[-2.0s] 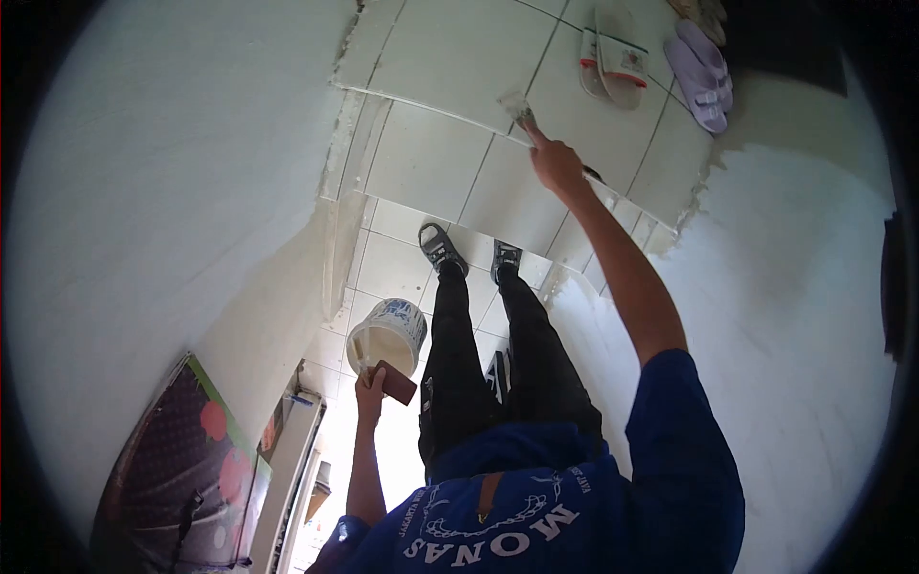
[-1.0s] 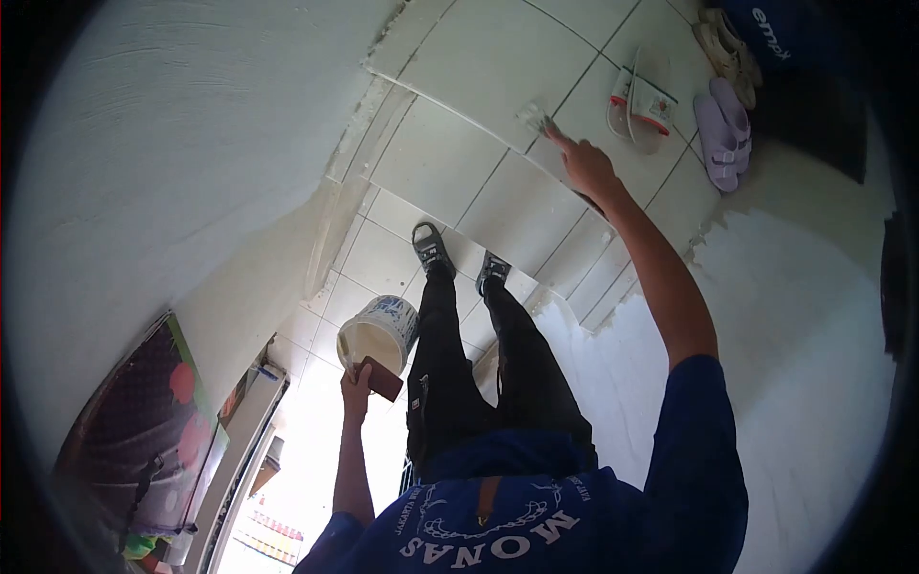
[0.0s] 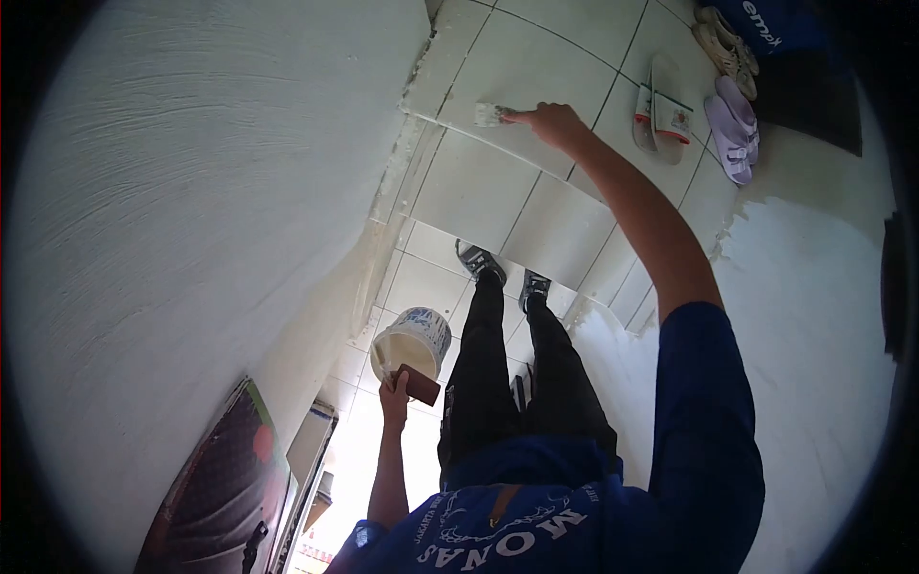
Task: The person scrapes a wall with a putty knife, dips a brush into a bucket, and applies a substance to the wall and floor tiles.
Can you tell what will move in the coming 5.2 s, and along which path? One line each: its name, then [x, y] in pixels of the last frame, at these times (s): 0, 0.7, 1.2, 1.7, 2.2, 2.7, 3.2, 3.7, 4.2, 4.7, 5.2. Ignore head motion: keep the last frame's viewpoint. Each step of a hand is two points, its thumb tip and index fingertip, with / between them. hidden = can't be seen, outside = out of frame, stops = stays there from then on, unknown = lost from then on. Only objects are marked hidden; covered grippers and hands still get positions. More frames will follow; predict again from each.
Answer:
putty knife: [495, 115] [461, 99] [445, 93] [435, 77] [425, 113] [423, 95] [422, 114] [419, 107] [415, 112] [447, 119] [514, 95]
white bucket with blue print: [411, 346] [407, 357] [399, 360] [397, 368] [406, 367] [392, 364] [402, 378] [393, 366] [394, 375] [401, 389] [404, 380]
flat reddish-brown rectangular pad: [419, 385] [417, 400] [407, 403] [407, 408] [413, 406] [406, 407] [411, 414] [406, 411] [405, 416] [413, 423] [414, 419]
small pale brush: [383, 362] [384, 373] [372, 380] [372, 387] [379, 386] [369, 388] [377, 394] [369, 391] [369, 399] [377, 408] [381, 402]
left hand: [405, 375]/[404, 375] [404, 387]/[404, 388] [393, 392]/[394, 393] [392, 397]/[392, 398] [399, 396]/[400, 397] [389, 396]/[390, 397] [396, 404]/[397, 406] [389, 398]/[391, 400] [390, 406]/[392, 407] [396, 413]/[399, 414] [400, 411]/[401, 412]
right hand: [536, 124]/[508, 118] [486, 123]/[466, 100] [459, 126]/[449, 105] [436, 104]/[440, 89] [431, 145]/[432, 120] [421, 127]/[427, 101] [424, 149]/[425, 119] [420, 136]/[426, 108] [413, 141]/[422, 125] [466, 150]/[455, 121] [536, 117]/[530, 98]

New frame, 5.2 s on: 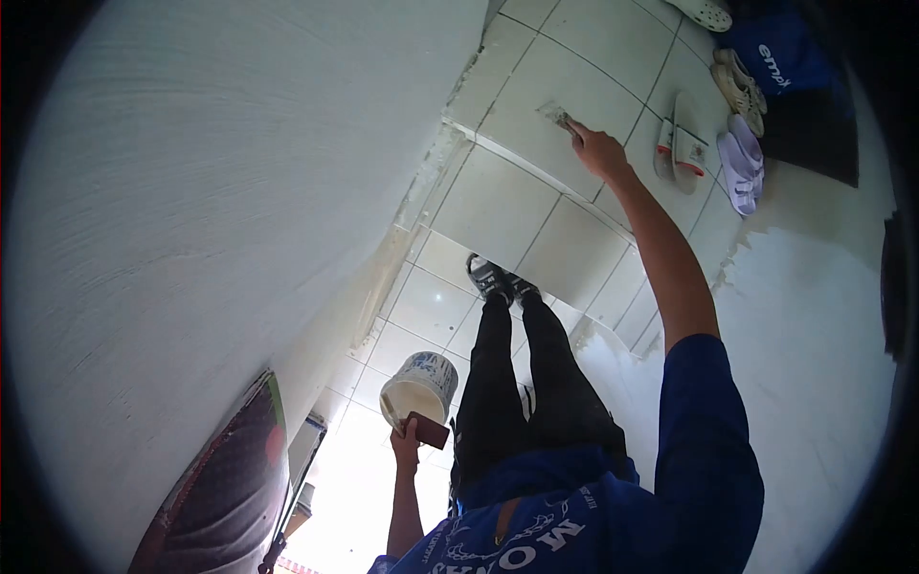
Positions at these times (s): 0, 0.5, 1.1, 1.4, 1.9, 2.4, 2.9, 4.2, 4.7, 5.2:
putty knife: [557, 116] [560, 115] [512, 65] [513, 76] [506, 53] [507, 78] [498, 61] [580, 71] [602, 57] [572, 67]
white bucket with blue print: [419, 390] [434, 387] [443, 397] [440, 399] [436, 380] [439, 369] [442, 379] [462, 364] [458, 360] [457, 349]
flat reddish-brown rectangular pad: [428, 430] [439, 431] [458, 440] [450, 442] [445, 427] [452, 421] [455, 426] [468, 419] [467, 413] [470, 405]
small pale brush: [393, 412] [397, 416] [417, 424] [408, 427] [401, 411] [406, 403] [413, 409] [426, 400] [426, 394] [430, 382]
left hand: [414, 421]/[413, 423] [424, 422]/[423, 427] [441, 426]/[439, 428] [434, 434]/[433, 436] [427, 417]/[426, 420] [435, 411]/[433, 415] [438, 415]/[437, 417] [454, 403]/[450, 406] [452, 400]/[448, 405] [455, 393]/[451, 397]
right hand: [576, 139]/[570, 121] [568, 144]/[568, 124] [516, 88]/[519, 77] [517, 101]/[519, 91] [505, 77]/[507, 72] [511, 101]/[513, 95] [501, 86]/[503, 79] [579, 85]/[585, 80] [599, 73]/[603, 70] [580, 84]/[580, 79]

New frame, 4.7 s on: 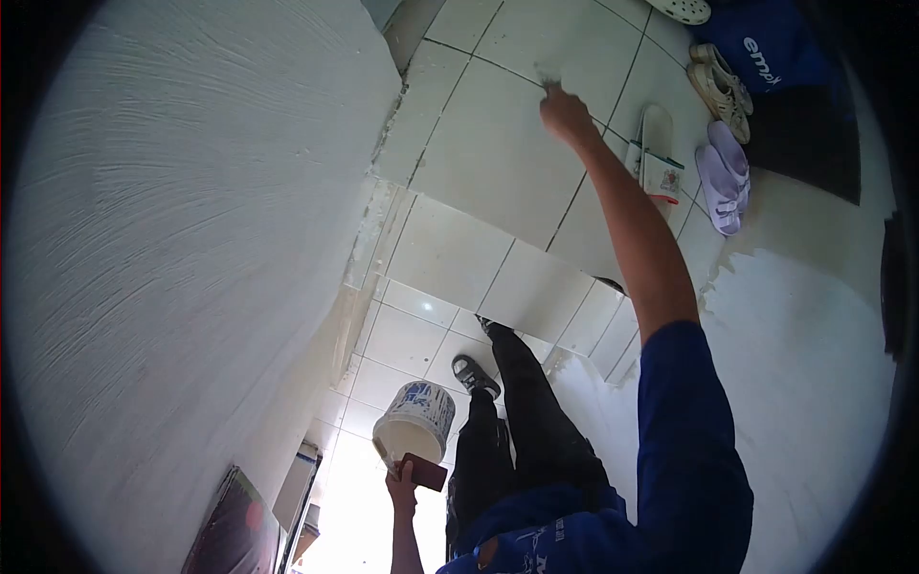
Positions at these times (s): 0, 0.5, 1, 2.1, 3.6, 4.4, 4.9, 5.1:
putty knife: [549, 77] [510, 98] [480, 106] [502, 426] [484, 81] [442, 77] [439, 96] [482, 88]
white bucket with blue print: [414, 422] [410, 415] [416, 426] [401, 510] [396, 461] [398, 440] [393, 445] [399, 451]
flat reddish-brown rectangular pad: [425, 472] [425, 468] [431, 475] [411, 516] [405, 509] [408, 494] [405, 496] [411, 503]
small pale brush: [385, 456] [386, 448] [391, 456] [375, 515] [361, 499] [364, 478] [362, 481] [370, 487]
left hand: [409, 462]/[407, 464] [410, 457]/[407, 459] [416, 464]/[415, 464] [395, 519]/[395, 508] [385, 502]/[385, 503] [392, 487]/[391, 489] [390, 487]/[388, 488] [395, 495]/[393, 494]
right hand: [545, 100]/[551, 92] [520, 120]/[521, 111] [484, 130]/[490, 124] [505, 430]/[514, 432] [523, 66]/[511, 55] [446, 106]/[459, 99] [480, 108]/[471, 96] [522, 76]/[500, 64]

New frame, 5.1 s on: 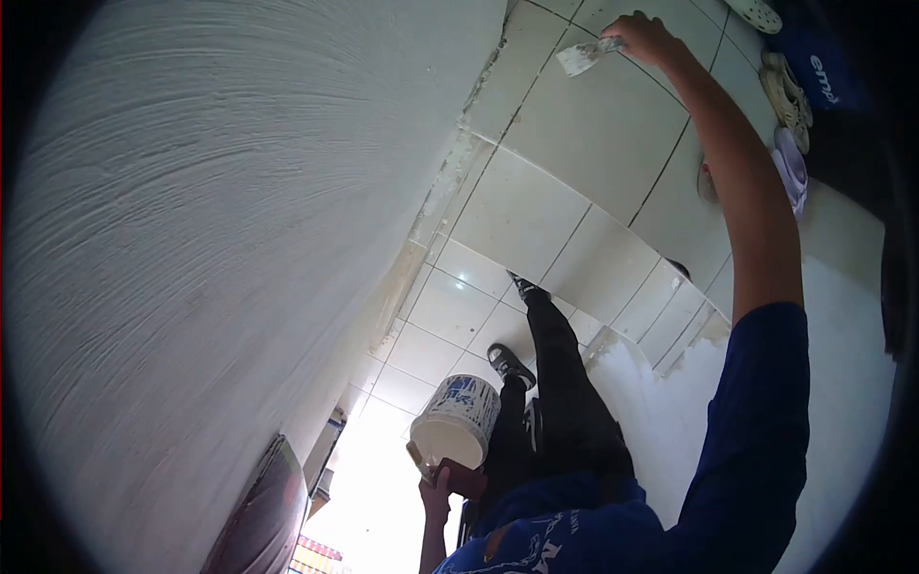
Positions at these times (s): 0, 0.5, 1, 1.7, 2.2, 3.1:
putty knife: [586, 55] [575, 45] [542, 55] [573, 67] [551, 84] [562, 87]
right hand: [628, 50]/[606, 34] [606, 24]/[594, 16] [587, 47]/[563, 36] [619, 54]/[594, 44] [602, 72]/[578, 62] [568, 114]/[577, 110]

